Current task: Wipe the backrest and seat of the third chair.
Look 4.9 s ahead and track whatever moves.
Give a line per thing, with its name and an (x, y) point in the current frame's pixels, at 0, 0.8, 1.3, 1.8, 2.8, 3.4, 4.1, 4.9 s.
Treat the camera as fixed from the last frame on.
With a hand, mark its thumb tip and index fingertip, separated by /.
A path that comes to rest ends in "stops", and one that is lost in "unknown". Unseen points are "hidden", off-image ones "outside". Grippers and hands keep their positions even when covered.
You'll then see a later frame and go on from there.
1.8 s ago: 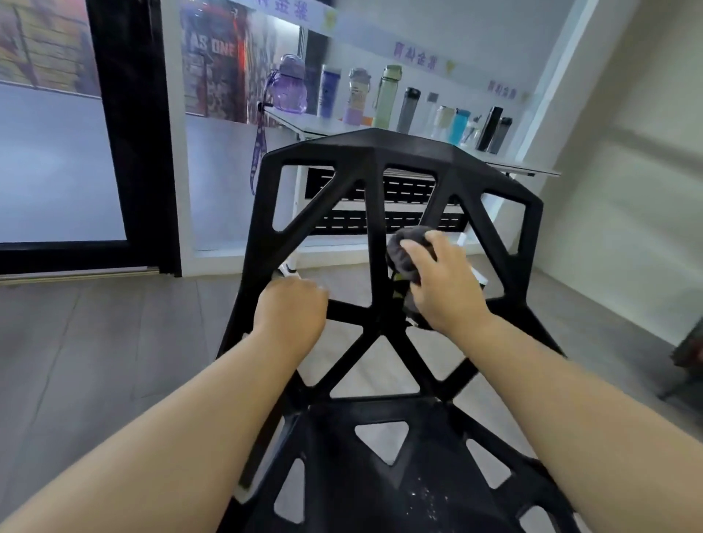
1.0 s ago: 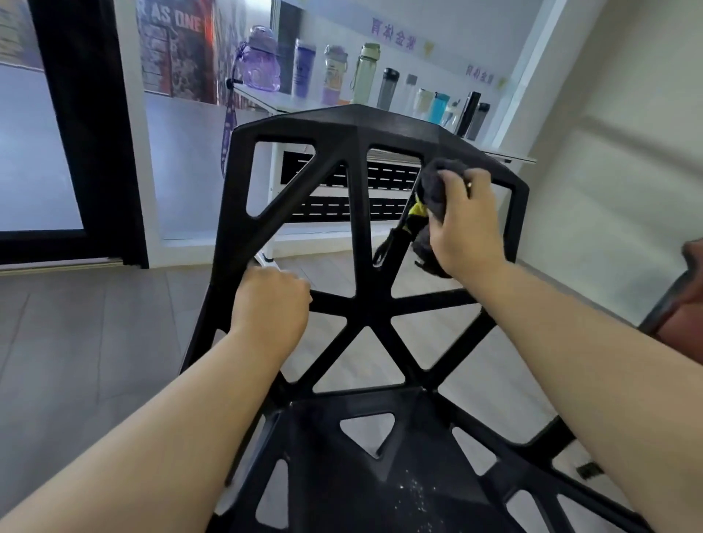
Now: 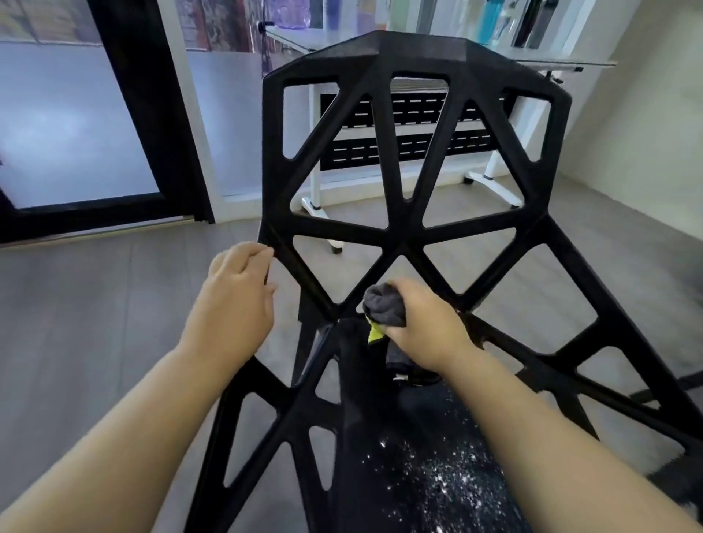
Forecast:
dark gray cloth: (386, 310) (304, 228) (348, 313) (345, 323) (307, 398) (306, 406) (308, 413) (289, 414)
left hand: (272, 286)/(270, 255) (271, 250)/(277, 260) (273, 253)/(279, 260) (259, 305)/(260, 328) (257, 304)/(254, 335) (257, 302)/(252, 333) (239, 358)/(231, 406) (234, 366)/(246, 363)
right hand: (381, 318)/(383, 280) (315, 243)/(303, 209) (340, 319)/(347, 294) (337, 326)/(358, 301) (289, 416)/(302, 361) (289, 411)/(309, 374) (292, 410)/(304, 379) (280, 415)/(286, 373)

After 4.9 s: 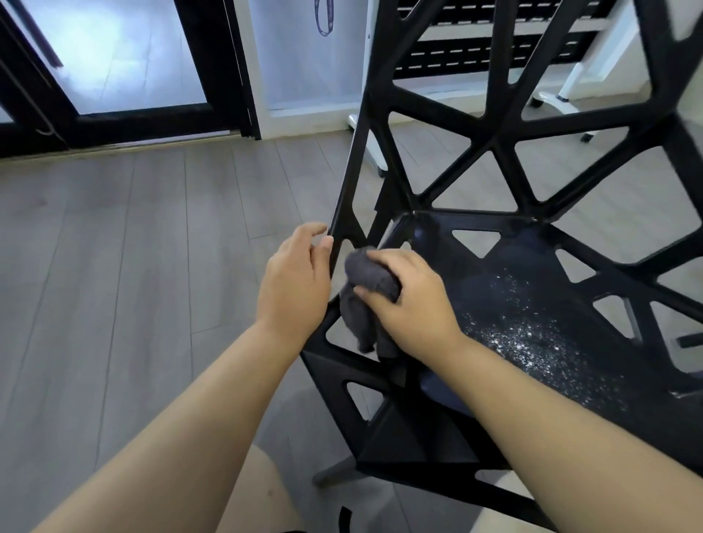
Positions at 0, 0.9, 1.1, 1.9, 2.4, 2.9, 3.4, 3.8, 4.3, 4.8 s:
dark gray cloth: (368, 286) (361, 245) (369, 237) (371, 284) (340, 352) (366, 376) (369, 399) (374, 405) (418, 294) (436, 199)
left hand: (324, 235)/(331, 238) (312, 240)/(329, 235) (308, 258)/(329, 257) (319, 269)/(322, 289) (319, 268)/(320, 288) (321, 279)/(320, 274) (318, 281)/(318, 276) (315, 286)/(317, 281) (352, 278)/(350, 287) (386, 258)/(380, 248)
right hand: (360, 285)/(365, 250) (347, 258)/(348, 210) (350, 251)/(362, 209) (368, 290)/(364, 264) (342, 367)/(320, 336) (359, 398)/(357, 311) (367, 418)/(361, 376) (367, 429)/(358, 369) (414, 298)/(413, 247) (432, 199)/(444, 169)

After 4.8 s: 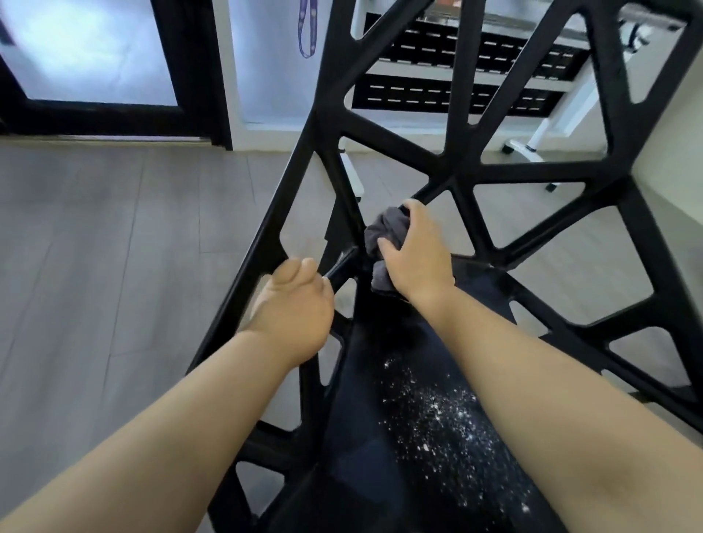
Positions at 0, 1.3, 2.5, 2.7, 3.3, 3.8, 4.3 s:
dark gray cloth: (387, 236) (397, 256) (460, 256) (397, 247) (508, 268) (421, 294) (380, 292)
left hand: (322, 298)/(319, 286) (304, 313)/(309, 315) (321, 278)/(330, 297) (331, 266)/(334, 283) (344, 273)/(348, 272) (344, 276)/(346, 271) (348, 300)/(351, 292)
right hand: (381, 236)/(397, 205) (399, 255)/(395, 241) (452, 255)/(472, 236) (386, 255)/(400, 226) (495, 281)/(523, 255) (410, 319)/(419, 284) (364, 310)/(400, 263)

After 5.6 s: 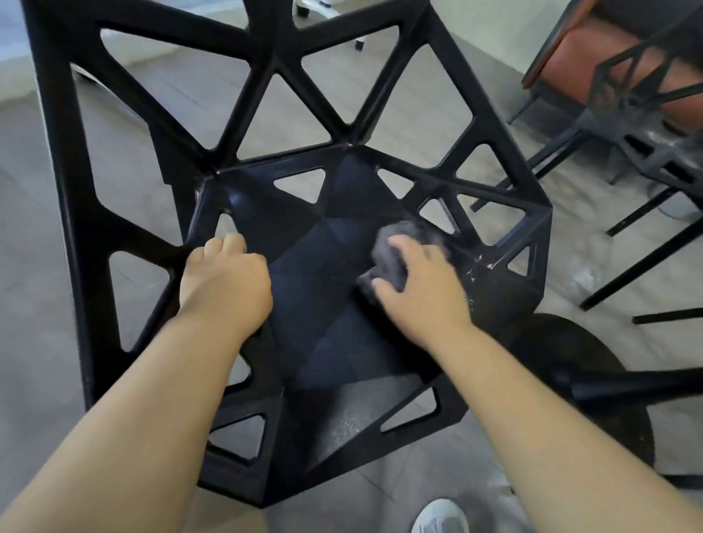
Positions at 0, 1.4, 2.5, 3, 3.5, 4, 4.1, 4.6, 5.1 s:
dark gray cloth: (391, 255) (301, 374) (459, 323) (488, 288) (499, 287) (429, 427) (426, 427) (487, 321) (473, 270)
left hand: (261, 271)/(254, 264) (240, 366)/(230, 380) (299, 431)/(270, 408) (389, 431)/(321, 373) (404, 408)/(351, 340) (354, 466)/(332, 392) (342, 491)/(318, 414) (422, 384)/(387, 345) (420, 375)/(393, 344)
right hand: (378, 277)/(393, 239) (292, 453)/(290, 381) (448, 343)/(459, 305) (486, 299)/(496, 269) (500, 297)/(504, 267) (437, 441)/(434, 399) (450, 435)/(436, 395) (491, 344)/(486, 316) (474, 281)/(475, 247)

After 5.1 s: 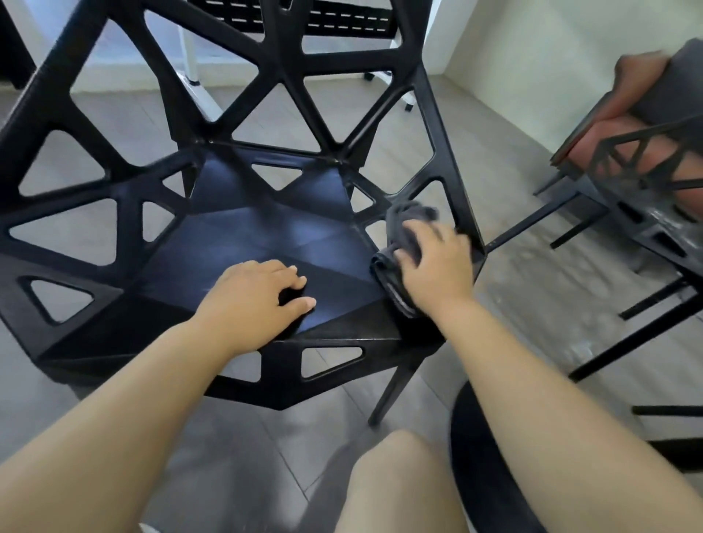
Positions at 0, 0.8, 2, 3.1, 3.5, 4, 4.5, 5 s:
dark gray cloth: (401, 242) (354, 216) (320, 180) (421, 75) (416, 153) (381, 183) (426, 151) (435, 166)
left hand: (314, 294)/(307, 275) (321, 274)/(322, 246) (311, 225)/(303, 198) (347, 222)/(325, 187) (346, 221)/(326, 190) (346, 221)/(326, 194) (346, 223)/(339, 218) (371, 242)/(360, 231)
right hand: (399, 249)/(407, 223) (355, 220)/(353, 208) (316, 176)/(314, 155) (436, 71)/(423, 41) (431, 162)/(410, 161) (386, 196)/(369, 184) (443, 176)/(425, 151) (463, 178)/(445, 152)

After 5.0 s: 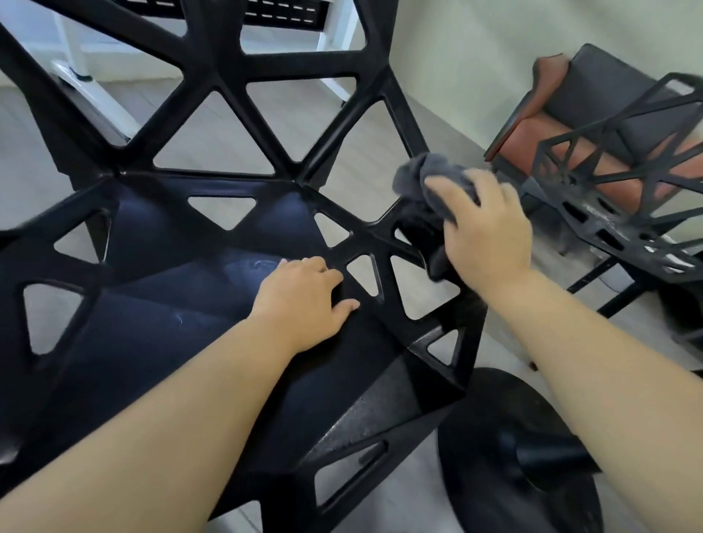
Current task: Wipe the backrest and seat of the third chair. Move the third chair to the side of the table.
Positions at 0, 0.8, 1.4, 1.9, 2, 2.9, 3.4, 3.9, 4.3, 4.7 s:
dark gray cloth: (426, 198) (441, 304) (338, 252) (317, 232) (318, 239) (424, 330) (468, 366) (454, 401) outside hidden
black lattice chair: (224, 229) (224, 229) (224, 229) (224, 229) (224, 229) (224, 229) (224, 229) (224, 224) (259, 109) outside
left hand: (360, 295)/(340, 276) (342, 316)/(332, 286) (244, 334)/(247, 307) (233, 325)/(241, 306) (233, 324)/(242, 303) (295, 350)/(289, 338) (292, 367)/(288, 345) (249, 470)/(229, 459) unknown
right hand: (460, 211)/(438, 182) (438, 333)/(439, 296) (300, 278)/(314, 243) (310, 258)/(312, 231) (328, 264)/(322, 240) (415, 364)/(425, 330) (441, 392)/(473, 369) (449, 419)/(452, 385) outside unknown

